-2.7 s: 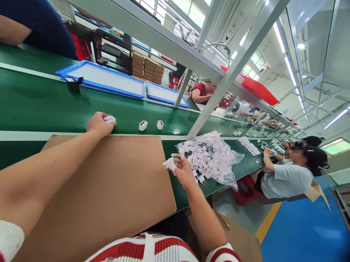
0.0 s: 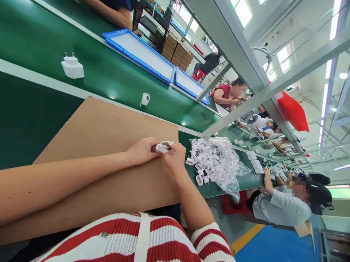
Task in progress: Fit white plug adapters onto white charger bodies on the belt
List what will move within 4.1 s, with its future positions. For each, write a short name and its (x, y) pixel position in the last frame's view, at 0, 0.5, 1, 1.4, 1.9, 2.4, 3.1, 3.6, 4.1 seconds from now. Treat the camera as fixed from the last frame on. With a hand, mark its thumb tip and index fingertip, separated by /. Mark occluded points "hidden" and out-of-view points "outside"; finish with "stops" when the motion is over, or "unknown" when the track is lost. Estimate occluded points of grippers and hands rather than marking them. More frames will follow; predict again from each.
white charger body: (158, 148) (151, 104) (136, 98) stops
white charger body: (145, 99) (145, 99) (142, 93) (157, 129) (155, 145) (152, 145) (142, 147) (137, 147) (148, 149)
white plug adapter: (163, 148) (153, 102) (137, 92) stops
white plug adapter: hidden hidden (197, 149) (185, 156) (170, 150) (166, 144) (142, 143) (138, 145) (154, 148)
left hand: (164, 154)/(156, 152) (159, 108)/(154, 108) (144, 101)/(132, 90) (151, 129)/(147, 125) (156, 152)/(156, 143) (156, 153)/(157, 148) (155, 152)/(154, 149) stops
right hand: (164, 152)/(162, 146) (190, 155)/(189, 149) (184, 147)/(184, 145) (173, 152)/(175, 146) (167, 151)/(170, 148) (169, 149)/(173, 141) (164, 148)/(161, 139) (163, 150)/(154, 148) (160, 150)/(155, 139)

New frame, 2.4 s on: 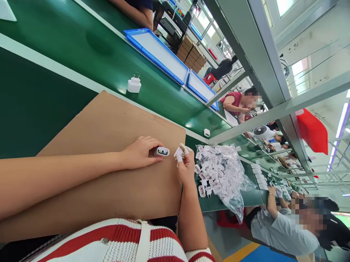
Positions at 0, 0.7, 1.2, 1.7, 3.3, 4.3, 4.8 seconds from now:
white charger body: (162, 151) (152, 153) (147, 153) (158, 157) hidden (129, 81) (129, 81)
white charger body: (207, 132) (207, 132) (207, 132) (207, 132) (207, 132) (163, 151) (162, 149)
white plug adapter: (179, 154) (154, 153) (149, 153) (164, 155) hidden (131, 73) (131, 73)
white plug adapter: hidden hidden hidden hidden (172, 154) (172, 144) (168, 149)
left hand: (163, 157)/(163, 151) (162, 156)/(160, 152) (161, 156)/(157, 155) (163, 156)/(158, 154) unknown
right hand: (176, 154)/(180, 146) (172, 153)/(170, 143) (170, 155)/(160, 151) (167, 154)/(163, 142) (184, 160)/(186, 159) (174, 146)/(174, 142) (173, 153)/(166, 145)

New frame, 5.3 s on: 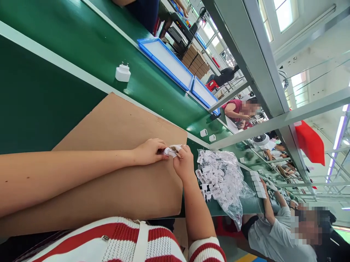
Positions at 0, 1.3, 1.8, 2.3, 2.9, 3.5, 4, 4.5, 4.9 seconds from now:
white charger body: (166, 151) (162, 149) hidden hidden (138, 86) stops
white charger body: (203, 132) (203, 132) (203, 132) (203, 132) (180, 161) (172, 159) stops
white plug adapter: (171, 151) (161, 143) hidden hidden (139, 80) stops
white plug adapter: hidden hidden (164, 156) (162, 153) (177, 158) (173, 156) (174, 154) (175, 156) (175, 158)
right hand: (178, 156)/(169, 148) (196, 174)/(196, 169) (178, 171)/(184, 168) (182, 169)/(183, 171) (196, 167)/(194, 162) (181, 163)/(175, 163) (182, 160)/(176, 155) (183, 164)/(176, 161) (182, 161)/(175, 157)

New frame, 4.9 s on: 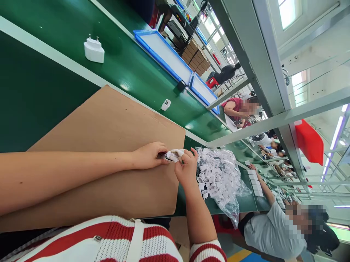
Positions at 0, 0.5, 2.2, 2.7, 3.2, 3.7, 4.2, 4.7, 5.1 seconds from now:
white charger body: (167, 156) (167, 157) hidden (137, 84) stops
white charger body: (166, 105) (166, 105) hidden (149, 134) (161, 148) (162, 149) (161, 148) (153, 144) (158, 98)
white plug adapter: (173, 156) (171, 157) hidden (140, 79) (140, 79) (140, 79) (140, 79) hidden hidden
white plug adapter: hidden hidden (178, 144) (162, 149) (175, 150) (168, 149) (166, 147) (153, 141) (159, 94)
white plug adapter: hidden hidden hidden hidden hidden hidden hidden (185, 180) (192, 193)
right hand: (178, 159)/(171, 154) (178, 162)/(172, 162) (193, 161)/(193, 158) (176, 161)/(175, 157) (176, 156)/(173, 150) (170, 156)/(163, 152) (168, 155)/(162, 153) (184, 178)/(186, 172) (193, 191)/(197, 189)

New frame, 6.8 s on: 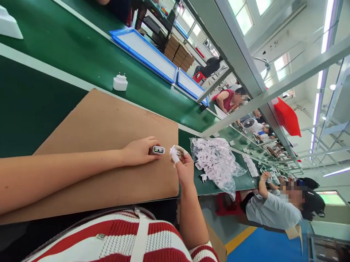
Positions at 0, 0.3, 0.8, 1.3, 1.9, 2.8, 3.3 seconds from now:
white plug adapter: (174, 154) (166, 150) (161, 149) (160, 149) (161, 149) (159, 148) hidden
left hand: (161, 156)/(159, 151) (160, 155)/(158, 153) (159, 155)/(152, 155) (159, 155)/(151, 155) (161, 155)/(155, 156) unknown
right hand: (173, 154)/(174, 148) (170, 153)/(166, 148) (168, 153)/(160, 150) (165, 154)/(160, 154) (164, 155)/(161, 156) (160, 155)/(162, 148) (175, 168)/(181, 160)

